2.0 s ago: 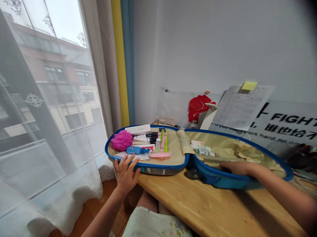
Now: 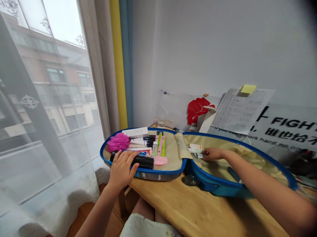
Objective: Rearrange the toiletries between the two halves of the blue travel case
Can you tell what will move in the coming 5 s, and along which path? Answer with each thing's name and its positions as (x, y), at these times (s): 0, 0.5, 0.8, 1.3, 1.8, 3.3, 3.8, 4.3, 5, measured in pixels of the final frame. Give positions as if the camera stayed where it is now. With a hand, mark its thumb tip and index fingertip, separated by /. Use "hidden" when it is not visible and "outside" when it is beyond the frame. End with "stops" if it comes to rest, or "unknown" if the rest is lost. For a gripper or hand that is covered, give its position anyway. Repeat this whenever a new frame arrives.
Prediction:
white tube with dark label: (198, 155) (199, 155) (203, 152) (151, 142) (136, 148) (133, 145) (130, 146) (138, 146) (138, 146)
right hand: (203, 160)/(205, 156) (204, 158)/(205, 157) (206, 152)/(207, 155) (160, 144)/(157, 139) (146, 153)/(143, 145) (139, 149)/(131, 142) (137, 148)/(130, 143) (173, 125)/(170, 126) (204, 157)/(199, 153)

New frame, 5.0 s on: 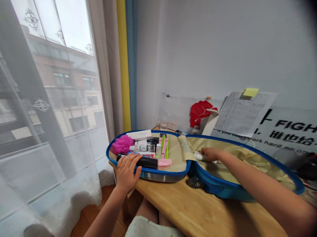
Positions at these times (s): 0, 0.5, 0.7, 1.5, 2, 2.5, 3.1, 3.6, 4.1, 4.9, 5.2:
white and green bottle: (201, 156) (200, 156) (201, 154) (143, 141) stops
small white tube: hidden hidden hidden hidden hidden hidden (200, 139) (163, 146) (164, 152) stops
right hand: (208, 160)/(202, 156) (208, 160)/(202, 158) (209, 158)/(203, 156) (148, 143)/(147, 138) (159, 133)/(155, 132) unknown

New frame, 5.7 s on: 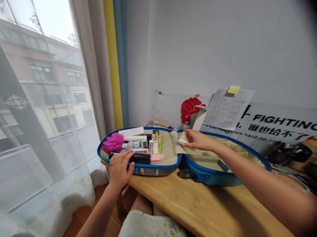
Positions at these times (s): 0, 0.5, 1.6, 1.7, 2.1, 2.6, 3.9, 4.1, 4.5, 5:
pack of cotton swabs: (183, 141) (154, 147) stops
loose cotton swabs: (205, 154) hidden (203, 153) (202, 152) (191, 132) (160, 147) (159, 149) (156, 150) (159, 154) hidden
right hand: (184, 144)/(182, 130) (153, 154)/(150, 142) (204, 153)/(204, 152) (202, 151)/(204, 151) (187, 132)/(185, 132) (160, 152)/(161, 151) (159, 151)/(159, 150) (160, 150)/(156, 150) (160, 157)/(161, 154) (167, 155)/(167, 151)

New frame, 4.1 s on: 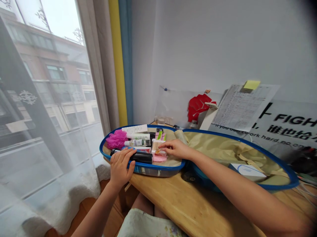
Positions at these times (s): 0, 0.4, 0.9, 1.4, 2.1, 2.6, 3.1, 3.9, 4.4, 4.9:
blue and white box: (248, 172) (248, 172) (248, 172) (248, 172) (248, 172) (240, 169) (237, 171) (156, 128) (155, 132) (156, 132)
right hand: (163, 150)/(159, 149) (163, 157)/(164, 154) (170, 155)/(171, 151) (173, 142)/(174, 143) (173, 145)/(176, 146) (237, 166)/(243, 162) (237, 163)/(239, 160) (162, 137)/(159, 124) (159, 140)/(155, 128) (170, 129)/(168, 123)

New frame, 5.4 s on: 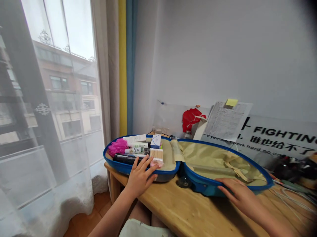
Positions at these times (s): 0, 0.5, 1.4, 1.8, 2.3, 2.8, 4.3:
blue and white box: (156, 142) (156, 142) (156, 142) (151, 137) (153, 136) (206, 165) (222, 191)
left hand: (154, 173)/(158, 166) (137, 164)/(142, 164) (130, 146)/(130, 144) (148, 140)/(143, 136) (151, 138)/(145, 132) (199, 165)/(194, 153) (216, 183)/(210, 171)
right hand: (219, 187)/(214, 182) (203, 187)/(198, 186) (237, 200)/(230, 182) (248, 202)/(240, 184) (248, 204)/(239, 185) stops

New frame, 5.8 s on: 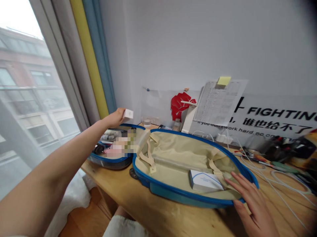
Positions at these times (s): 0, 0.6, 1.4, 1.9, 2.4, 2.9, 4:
black cylindrical bottle: (99, 149) (99, 149) (99, 149) (99, 149) (93, 149) (118, 135) (177, 185)
long white box: hidden (193, 177) (187, 180) (177, 194) stops

